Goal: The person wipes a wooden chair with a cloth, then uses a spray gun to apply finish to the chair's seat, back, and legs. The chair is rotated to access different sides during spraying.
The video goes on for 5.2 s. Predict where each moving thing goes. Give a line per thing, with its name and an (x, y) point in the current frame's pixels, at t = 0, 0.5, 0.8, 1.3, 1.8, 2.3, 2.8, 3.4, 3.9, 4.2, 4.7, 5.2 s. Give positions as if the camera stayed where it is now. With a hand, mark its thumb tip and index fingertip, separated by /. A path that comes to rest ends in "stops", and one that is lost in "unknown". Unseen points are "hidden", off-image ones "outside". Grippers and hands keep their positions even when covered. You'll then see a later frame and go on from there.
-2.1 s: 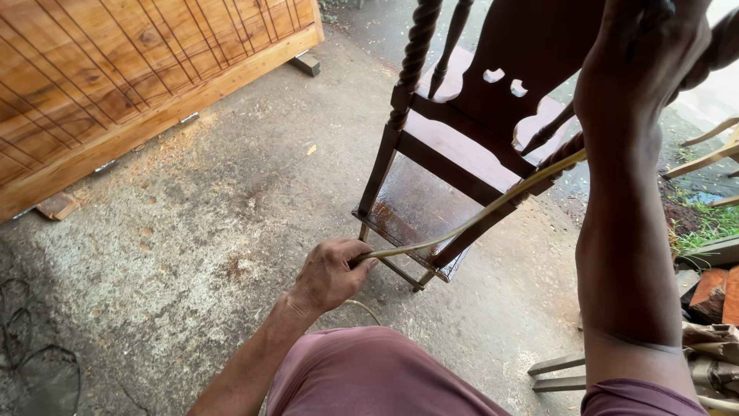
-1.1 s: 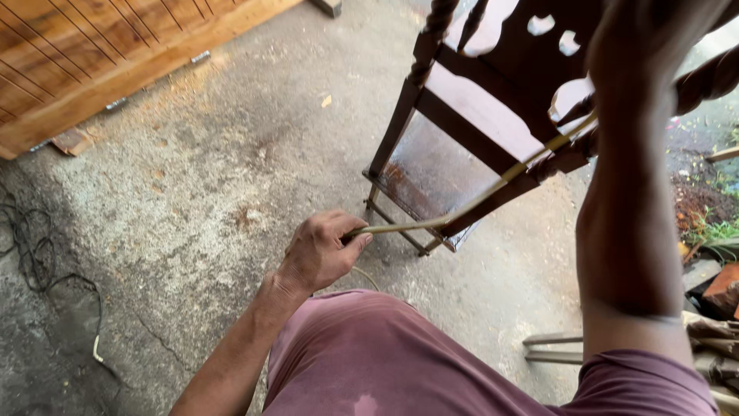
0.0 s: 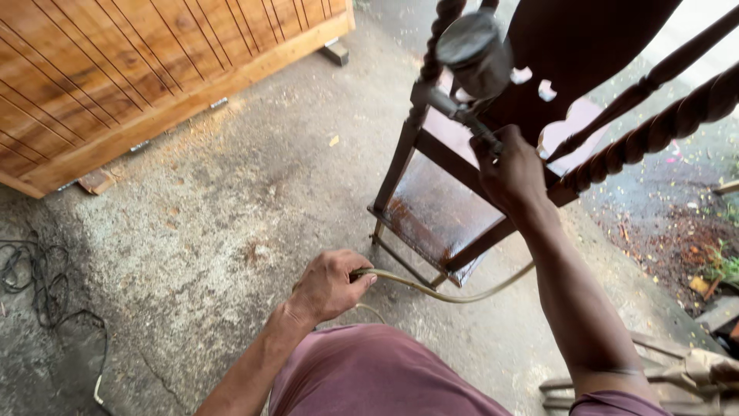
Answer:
metal spray gun with cup: (473, 79) (455, 125) (446, 147) (435, 176) (386, 220) (443, 211) (462, 259) (521, 284) (556, 365) (568, 370) (604, 375) (439, 242)
yellowish air hose: (445, 297) (467, 214) (446, 240) (396, 318) (373, 321) (358, 303) (343, 303) (361, 321) (394, 344) (405, 345) (399, 329) (279, 237)
left hand: (373, 279)/(368, 275) (366, 263)/(364, 261) (356, 262)/(353, 257) (359, 299)/(358, 291) (345, 292)/(343, 287) (311, 264)/(311, 261) (310, 248)/(315, 241) (334, 251)/(338, 244) (363, 278)/(361, 270) (377, 284)/(375, 274) (360, 260)/(358, 253) (282, 186)/(284, 181)
right hand: (475, 140)/(498, 143) outside (578, 34)/(593, 35) (428, 220)/(441, 216) (388, 252)/(402, 251) (421, 245)/(427, 253) (452, 263)/(430, 273) (482, 312)/(462, 300) (502, 368)/(506, 359) (513, 374)/(509, 363) (553, 380)/(547, 363) (393, 256)/(389, 259)

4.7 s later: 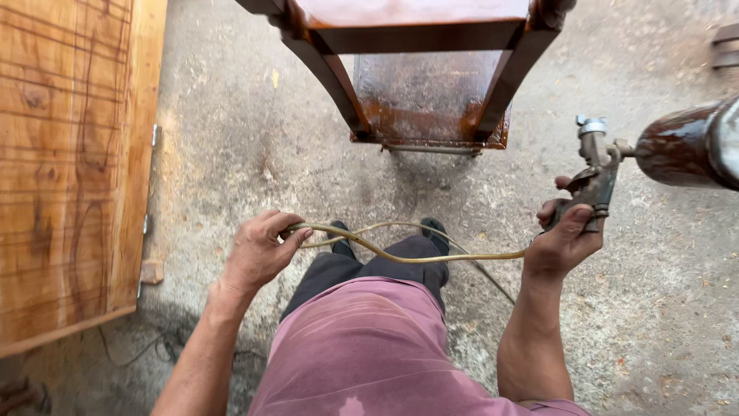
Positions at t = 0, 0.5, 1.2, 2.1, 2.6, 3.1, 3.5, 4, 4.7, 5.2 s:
metal spray gun with cup: (647, 153) (366, 148) (348, 186) (235, 154) outside outside outside (34, 20) (270, 136) (273, 144)
yellowish air hose: (398, 259) (224, 270) (200, 249) (111, 187) (96, 178) (20, 164) (34, 155) (94, 141) (136, 145) (118, 131)
left hand: (309, 232)/(303, 225) (178, 224)/(177, 216) (155, 203)/(161, 195) (124, 122)/(135, 119) (94, 81)/(110, 77) (23, 47)/(46, 46) (44, 42)/(67, 44) (117, 70)/(132, 69) (140, 113)/(148, 110) (140, 99)/(152, 97)
right hand: (584, 205)/(572, 178) (334, 202)/(339, 199) (296, 225)/(321, 215) (187, 180)/(222, 196) outside unknown

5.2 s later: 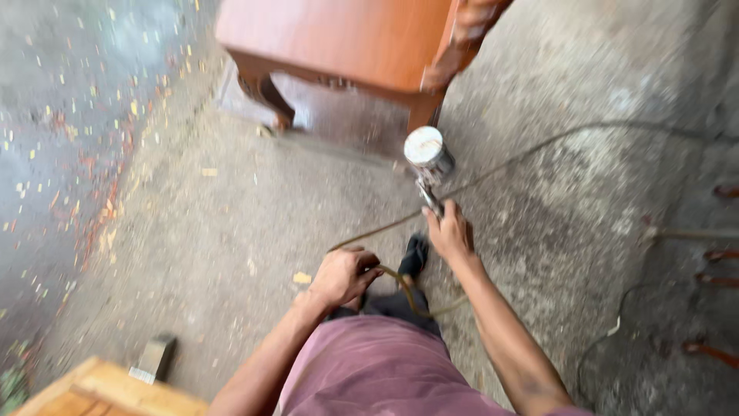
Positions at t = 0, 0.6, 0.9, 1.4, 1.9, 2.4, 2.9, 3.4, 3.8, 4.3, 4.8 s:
metal spray gun with cup: (428, 164) outside hidden hidden hidden outside (522, 24) outside hidden outside outside
yellowish air hose: (413, 305) (504, 263) (535, 220) (585, 213) (652, 148) (645, 158) (649, 209) (649, 129) (638, 179) (592, 246) (557, 320)
left hand: (381, 269)/(376, 263) (388, 206)/(383, 195) (384, 202)/(383, 194) (400, 194)/(393, 183) (483, 205)/(471, 189) (502, 206)/(489, 196) (517, 212)/(503, 206) (514, 215)/(502, 208) (503, 226)/(494, 218) (488, 243)/(480, 235) (477, 267)/(470, 257)
right hand: (425, 207)/(443, 204) outside unknown

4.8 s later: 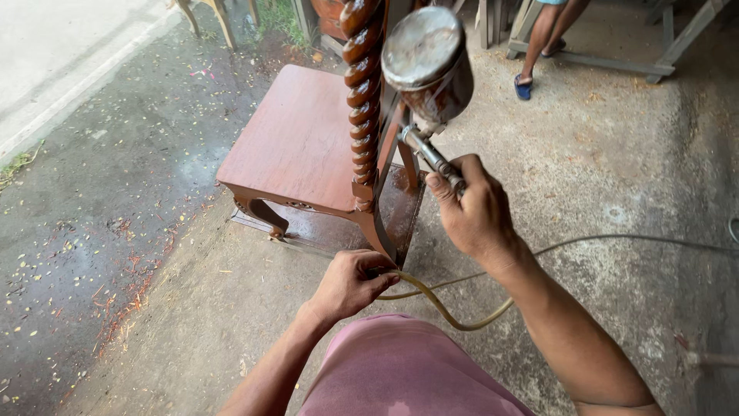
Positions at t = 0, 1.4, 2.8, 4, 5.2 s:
metal spray gun with cup: (427, 98) (489, 23) outside (457, 4) (455, 107)
yellowish air hose: (456, 325) (484, 263) (473, 273) (487, 266) (479, 316)
left hand: (397, 276)/(395, 271) (409, 264)/(407, 260) (395, 271)/(394, 266) (412, 272)/(407, 269) (420, 282)/(411, 277)
right hand: (437, 177)/(449, 179) (530, 100)/(520, 89) (584, 8)/(530, 35) (474, 42)/(481, 56) (465, 150)/(459, 164)

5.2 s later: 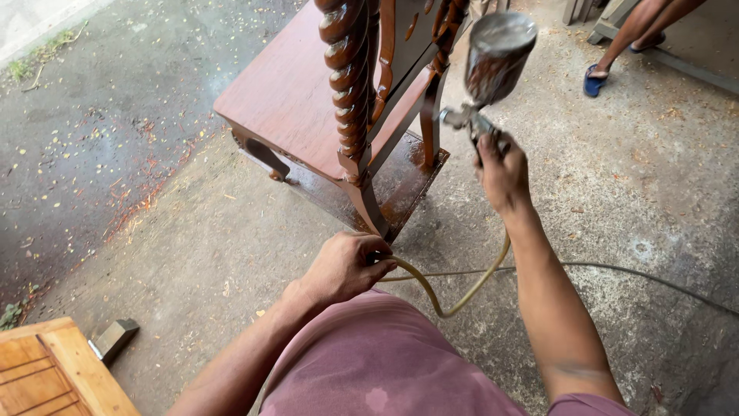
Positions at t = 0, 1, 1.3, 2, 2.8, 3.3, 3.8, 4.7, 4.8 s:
metal spray gun with cup: (491, 83) (433, 146) (498, 137) (272, 186) (284, 178) (213, 160) (178, 133) (261, 167) (280, 169)
yellowish air hose: (443, 314) (453, 351) (406, 326) (226, 336) (148, 280) (133, 260) (126, 243) (126, 248) (133, 245)
left hand: (394, 263)/(388, 256) (392, 279)/(386, 274) (363, 285)/(357, 278) (171, 332)/(170, 330) (124, 252)/(126, 251) (117, 242)/(123, 236) (110, 227)/(118, 223) (127, 214)/(135, 209) (128, 211)/(135, 206)
right hand: (487, 136)/(479, 150) (457, 184)/(445, 196) (477, 196)/(466, 196) (266, 236)/(289, 226) (276, 197)/(269, 208) (197, 194)/(219, 192) (142, 163)/(175, 164) (225, 186)/(239, 196) (242, 192)/(254, 201)

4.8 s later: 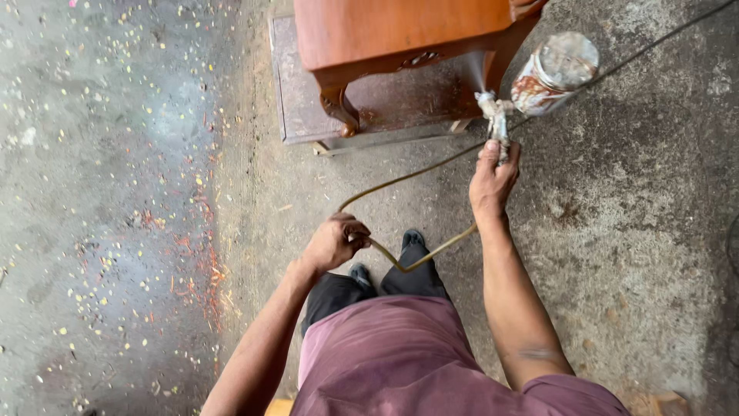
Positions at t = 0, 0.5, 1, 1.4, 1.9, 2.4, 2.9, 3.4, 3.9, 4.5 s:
metal spray gun with cup: (531, 92) (503, 88) (366, 70) (491, 39) (473, 114) (450, 104) (440, 92) (460, 93) (507, 133) outside
yellowish air hose: (405, 269) (385, 266) (355, 262) (371, 264) (352, 224) (375, 201) (383, 197) (378, 199) (384, 216) (475, 246)
left hand: (367, 245)/(366, 236) (357, 226)/(357, 217) (336, 208)/(338, 199) (328, 209)/(332, 200) (335, 204)/(337, 198) (352, 196)/(355, 194) (359, 189)/(364, 186) (358, 190)/(364, 185) (358, 197)/(366, 192) (409, 188)/(417, 179)
right hand: (496, 145)/(493, 150) (473, 141)/(462, 141) (360, 137)/(368, 150) (463, 77)/(463, 99) (428, 148)/(453, 139) (423, 118)/(454, 111) (420, 119)/(444, 117) (430, 124)/(449, 125) (452, 156)/(476, 153) (678, 48)/(684, 79)

